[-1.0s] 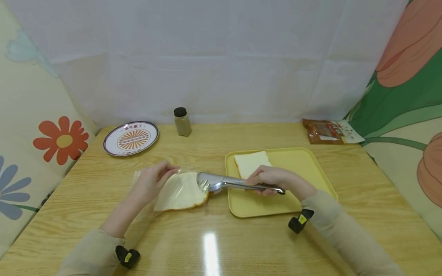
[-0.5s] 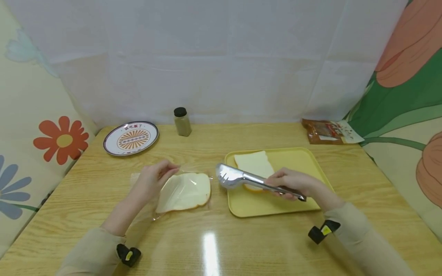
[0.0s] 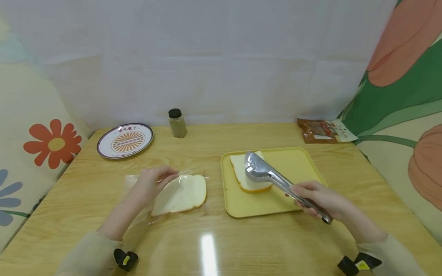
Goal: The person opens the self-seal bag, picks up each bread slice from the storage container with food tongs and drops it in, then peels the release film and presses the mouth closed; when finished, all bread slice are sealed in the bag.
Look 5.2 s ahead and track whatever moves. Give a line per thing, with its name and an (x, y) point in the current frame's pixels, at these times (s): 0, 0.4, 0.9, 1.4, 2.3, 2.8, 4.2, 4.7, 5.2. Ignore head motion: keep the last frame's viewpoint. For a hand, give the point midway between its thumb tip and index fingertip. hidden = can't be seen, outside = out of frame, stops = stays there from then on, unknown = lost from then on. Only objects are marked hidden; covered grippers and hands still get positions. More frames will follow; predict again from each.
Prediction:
metal food tongs: (285, 185) (307, 199) (309, 218) (296, 218) (278, 200) (275, 198) (273, 202) (269, 200) (266, 194)
white bread slice: (251, 171) (251, 171) (251, 171) (251, 171) (250, 169) (250, 168) (226, 182) (219, 189) (217, 191)
right hand: (274, 192) (294, 207) (298, 225) (282, 223) (265, 208) (262, 204) (262, 205) (259, 203) (258, 195)

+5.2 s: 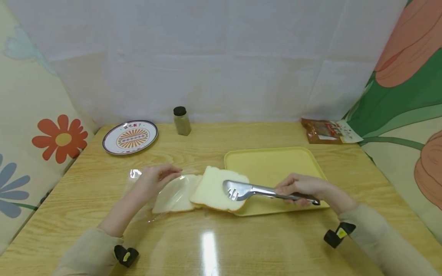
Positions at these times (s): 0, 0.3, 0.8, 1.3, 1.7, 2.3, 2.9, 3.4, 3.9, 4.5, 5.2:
metal food tongs: (269, 193) (267, 193) (259, 190) (253, 190) (253, 189) (244, 187) (243, 186) (246, 187) (242, 185) stops
clear self-seal bag: (162, 193) (162, 193) (160, 193) (157, 193) (156, 192) (147, 190) (145, 189) (150, 192) (143, 188) stops
white bread slice: (220, 189) (219, 193) (212, 195) (206, 196) (206, 196) (197, 192) (196, 191) (198, 194) (195, 190) stops
right hand: (261, 194) (261, 193) (252, 189) (246, 189) (245, 188) (237, 187) (233, 186) (237, 187) (234, 185) stops

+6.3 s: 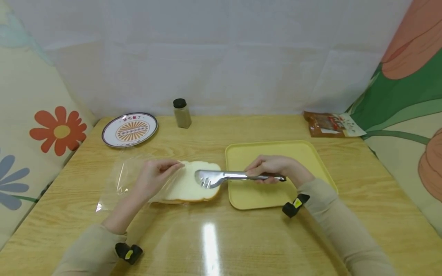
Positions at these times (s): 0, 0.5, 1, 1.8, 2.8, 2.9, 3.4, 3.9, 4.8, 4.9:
clear self-seal bag: (139, 182) (141, 182) (147, 184) (148, 182) (144, 181) (145, 180) (141, 180) (144, 187) (144, 191) (144, 190)
left hand: (169, 165) (170, 165) (164, 163) (166, 170) (167, 170) (167, 171) (166, 171) (167, 178) (170, 188) (170, 188)

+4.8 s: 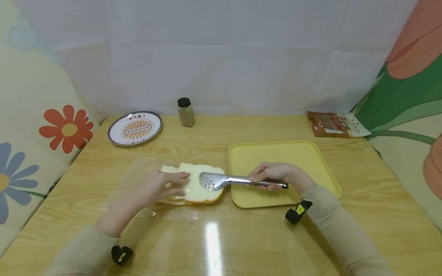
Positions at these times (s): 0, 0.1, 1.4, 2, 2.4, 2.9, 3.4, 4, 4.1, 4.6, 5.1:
metal food tongs: (243, 181) (243, 181) (239, 183) (232, 183) (231, 182) (233, 180) (231, 183) (241, 182) (240, 180) (235, 182) (269, 181)
clear self-seal bag: (148, 188) (148, 188) (151, 184) (148, 179) (146, 179) (146, 176) (146, 180) (145, 183) (144, 183) (138, 185) (145, 183)
white bread slice: (171, 182) (171, 182) hidden hidden hidden hidden hidden (174, 202) (174, 202) (176, 202) (178, 203)
white bread slice: (197, 183) (197, 183) (193, 187) (187, 186) (186, 184) (188, 179) (186, 184) (179, 182) (178, 180) (175, 185) (185, 183)
left hand: (174, 185) (174, 186) (175, 173) (177, 172) (173, 169) (171, 168) (168, 165) (165, 167) (166, 168) (167, 169) (162, 165)
right hand: (235, 182) (235, 183) (231, 182) (224, 182) (223, 182) (224, 181) (223, 184) (231, 182) (229, 181) (227, 184) (261, 184)

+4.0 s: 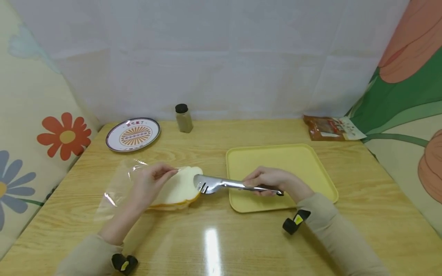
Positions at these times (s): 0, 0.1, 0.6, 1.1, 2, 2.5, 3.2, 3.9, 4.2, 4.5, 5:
metal food tongs: (238, 186) (237, 184) (232, 186) (265, 185) (348, 172) (362, 175) (361, 178) stops
clear self-seal bag: (142, 188) (142, 188) (135, 191) (142, 188) (152, 188) stops
left hand: (163, 172) (164, 173) (164, 174) (160, 170) (167, 166) (167, 165) (170, 167) (172, 171) stops
right hand: (228, 186) (227, 185) (225, 188) (258, 187) (332, 174) (346, 178) (336, 171) (198, 214) (169, 215) (163, 205) (162, 204)

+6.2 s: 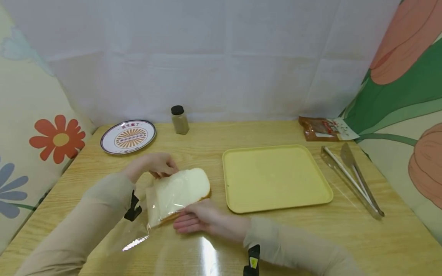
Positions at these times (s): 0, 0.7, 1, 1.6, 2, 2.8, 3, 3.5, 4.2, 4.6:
clear self-seal bag: (156, 203) (168, 214) (187, 195) (192, 164) (191, 160) (192, 162) (193, 163) (195, 165) stops
white bread slice: (168, 201) (173, 201) (186, 183) hidden hidden (187, 138) (187, 138) (188, 141) (187, 141) (185, 144)
white bread slice: (183, 192) (184, 180) (189, 165) (186, 139) (185, 135) (193, 154) (193, 155) (195, 157) stops
left hand: (163, 175) (153, 171) (152, 163) (144, 143) (141, 137) (143, 144) (143, 145) (148, 149) (148, 145) (151, 144)
right hand: (167, 211) (192, 193) (202, 171) (209, 139) (213, 132) (211, 138) (210, 139) stops

